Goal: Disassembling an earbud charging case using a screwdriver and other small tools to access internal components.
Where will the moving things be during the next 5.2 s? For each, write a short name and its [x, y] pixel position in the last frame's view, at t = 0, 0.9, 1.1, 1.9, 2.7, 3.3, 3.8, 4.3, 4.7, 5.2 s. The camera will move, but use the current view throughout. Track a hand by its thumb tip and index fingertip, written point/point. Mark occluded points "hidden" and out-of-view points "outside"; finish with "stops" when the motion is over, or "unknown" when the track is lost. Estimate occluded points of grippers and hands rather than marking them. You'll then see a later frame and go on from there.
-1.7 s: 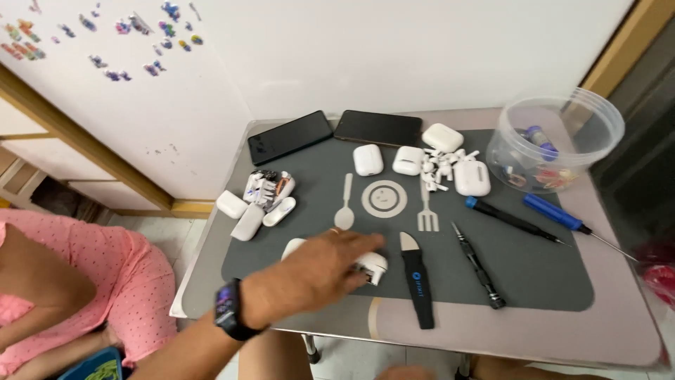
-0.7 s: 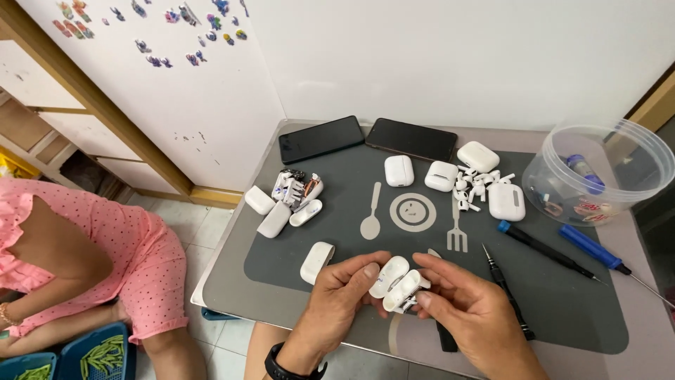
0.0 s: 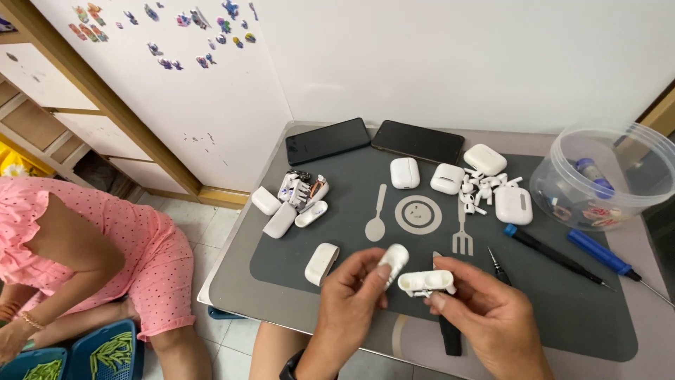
white charging case inner assembly with circuit board: [426, 283] [448, 277] [447, 282] [392, 277] [399, 275] stops
white oval case lid shell: [392, 265] [303, 251] hidden hidden [379, 289] [379, 266] [377, 265] [368, 260] stops
white molded lid liner: [392, 265] [303, 251] hidden hidden hidden hidden [377, 265] [368, 260] stops
black pry tool with metal blade: [447, 319] [447, 319] [447, 319] hidden [450, 284] [483, 277] [481, 292] [410, 295] [411, 300] [412, 301]
empty white case outer shell: [322, 264] [322, 264] [326, 263] [307, 267] stops
left hand: [385, 272]/[391, 259] [301, 263]/[295, 248] [342, 276]/[314, 235] [270, 254]/[271, 234] [381, 306]/[387, 276] [384, 283]/[375, 233] [366, 269]/[371, 226] [357, 268]/[368, 226] [366, 275]/[371, 229] [370, 275]/[373, 233]
right hand: [440, 306]/[437, 264] [456, 299]/[457, 271] [455, 302]/[457, 278] [405, 296]/[395, 272] [455, 311]/[473, 266] [481, 287]/[492, 263] [485, 299]/[486, 270] [412, 311]/[420, 283] [410, 313]/[417, 286] [410, 318]/[417, 284]

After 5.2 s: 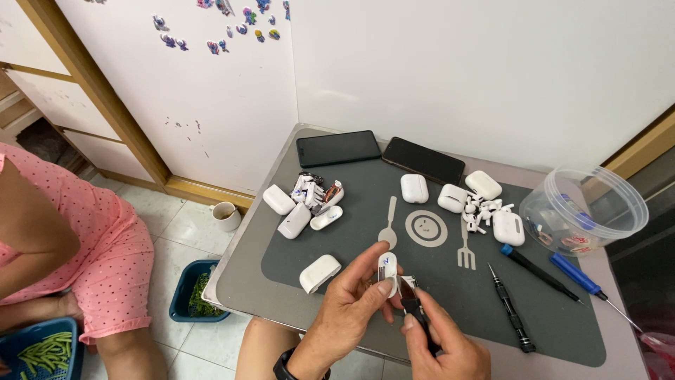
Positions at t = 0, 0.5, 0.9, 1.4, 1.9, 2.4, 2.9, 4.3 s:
white oval case lid shell: [387, 274] [397, 276] [393, 279] [380, 281] [387, 285] [394, 288] [384, 291] [403, 278]
white molded lid liner: [387, 274] [398, 277] [394, 279] hidden hidden hidden [385, 291] hidden
black pry tool with metal blade: [417, 313] [420, 317] [416, 307] [396, 316] [423, 347] [428, 355] [428, 346] [406, 313]
left hand: [387, 286]/[388, 245] [392, 297]/[404, 256] [390, 297]/[398, 258] [376, 279]/[393, 268] [394, 256]/[396, 289] [402, 256]/[405, 286] [393, 244]/[398, 274] [396, 253]/[407, 286]
right hand: [411, 330]/[420, 298] [415, 326]/[418, 294] [414, 317]/[411, 289] [391, 327]/[393, 300] [404, 320]/[399, 333] [404, 313]/[388, 319] [408, 307]/[392, 313] [400, 315]/[400, 310]

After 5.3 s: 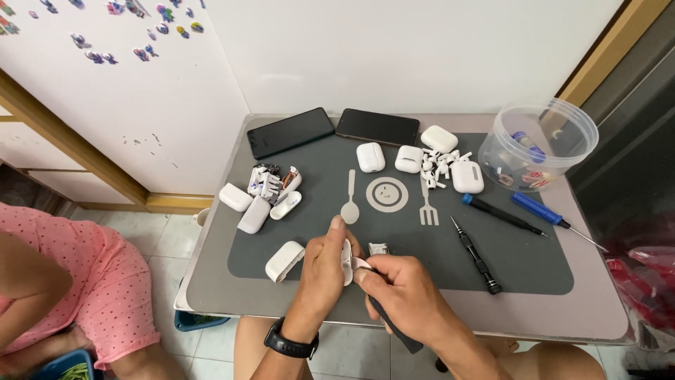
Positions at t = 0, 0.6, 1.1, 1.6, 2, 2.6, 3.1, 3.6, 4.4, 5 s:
white oval case lid shell: [347, 262] [365, 265] [360, 267] [359, 265] [357, 256] [354, 256] [355, 254] hidden hidden [344, 249]
white molded lid liner: [347, 262] [354, 265] [360, 267] [359, 265] [357, 256] [355, 256] [355, 254] hidden hidden [345, 249]
black pry tool with metal blade: [388, 315] [397, 318] [398, 323] [400, 320] [397, 316] [385, 302] [375, 269] hidden hidden [369, 280]
left hand: [336, 222]/[358, 263] [365, 226]/[374, 268] [363, 227]/[376, 269] [359, 229]/[372, 267] [347, 220]/[371, 255] [344, 215]/[367, 247] [345, 214]/[366, 248] [363, 228]/[367, 259] [356, 220]/[372, 246] [324, 213]/[363, 219]
right hand: [361, 277]/[359, 296] [372, 283]/[382, 307] [377, 278]/[364, 295] [379, 272]/[367, 289] [372, 268]/[363, 292] [368, 276]/[366, 298] [370, 276]/[380, 302] [373, 277]/[378, 286] [371, 262]/[372, 277] [361, 284]/[365, 270]

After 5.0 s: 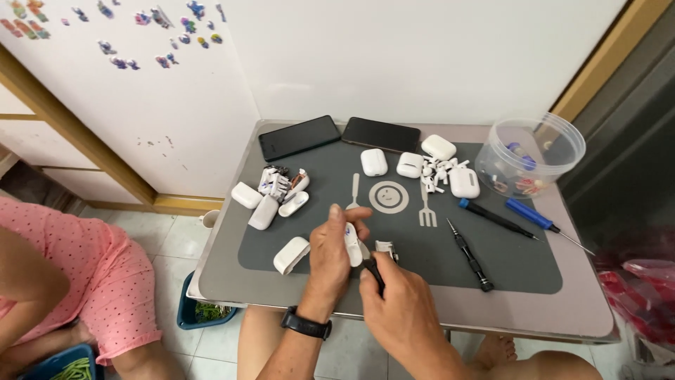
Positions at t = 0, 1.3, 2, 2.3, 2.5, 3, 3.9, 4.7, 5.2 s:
white molded lid liner: [353, 244] [347, 242] [349, 245] [351, 245] [349, 244] [354, 244] [362, 246] [369, 241] [373, 236]
black pry tool with metal blade: [374, 274] [383, 262] [371, 264] [368, 264] [368, 262] [368, 265] [394, 302] [398, 282] [421, 232]
left hand: [334, 209]/[371, 217] [326, 207]/[356, 234] [335, 208]/[357, 239] [336, 208]/[357, 239] [334, 207]/[356, 239] [357, 216]/[362, 244] [359, 208]/[379, 241] [349, 206]/[364, 225] [322, 202]/[362, 230]
right hand: [367, 277]/[371, 265] [378, 267]/[384, 270] [369, 270]/[375, 277] [365, 270]/[373, 280] [367, 268]/[374, 278] [370, 271]/[377, 278] [363, 260]/[368, 292] [376, 246]/[373, 269] [419, 248]/[426, 204]

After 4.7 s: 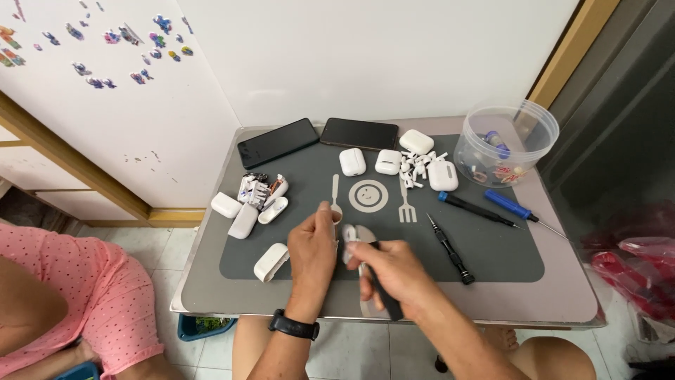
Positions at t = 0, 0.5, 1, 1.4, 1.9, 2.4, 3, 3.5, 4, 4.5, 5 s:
white oval case lid shell: [331, 252] [326, 254] [327, 255] [328, 257] [368, 288] [357, 280] [373, 275] [393, 278] [403, 267] [393, 268] [393, 268]
black pry tool with metal blade: [380, 280] [401, 228] [406, 232] stops
blue marker pen: [497, 145] [497, 145] [497, 145] [497, 145] [497, 145] [497, 145] [494, 143] [602, 138] [508, 268] [489, 296] [591, 260]
blue marker cap: hidden hidden hidden hidden hidden hidden hidden [565, 121] [462, 269] [454, 323] [386, 282]
left hand: [324, 207]/[343, 226] [298, 206]/[340, 231] [311, 207]/[322, 218] [307, 201]/[332, 235] [360, 260]/[384, 267] [343, 254]/[368, 247] [348, 257]/[367, 244] [380, 282]/[384, 255] [413, 286]/[399, 252] [479, 331]/[456, 330] unknown
right hand: [354, 245]/[353, 268] [398, 244]/[401, 199] [399, 253]/[399, 234] [388, 282]/[392, 261] [384, 304]/[386, 302] [563, 232]/[573, 211] [512, 157]/[484, 153] [643, 171]/[623, 159] [524, 270]/[517, 261] [498, 278]/[488, 283] [583, 253]/[571, 250]

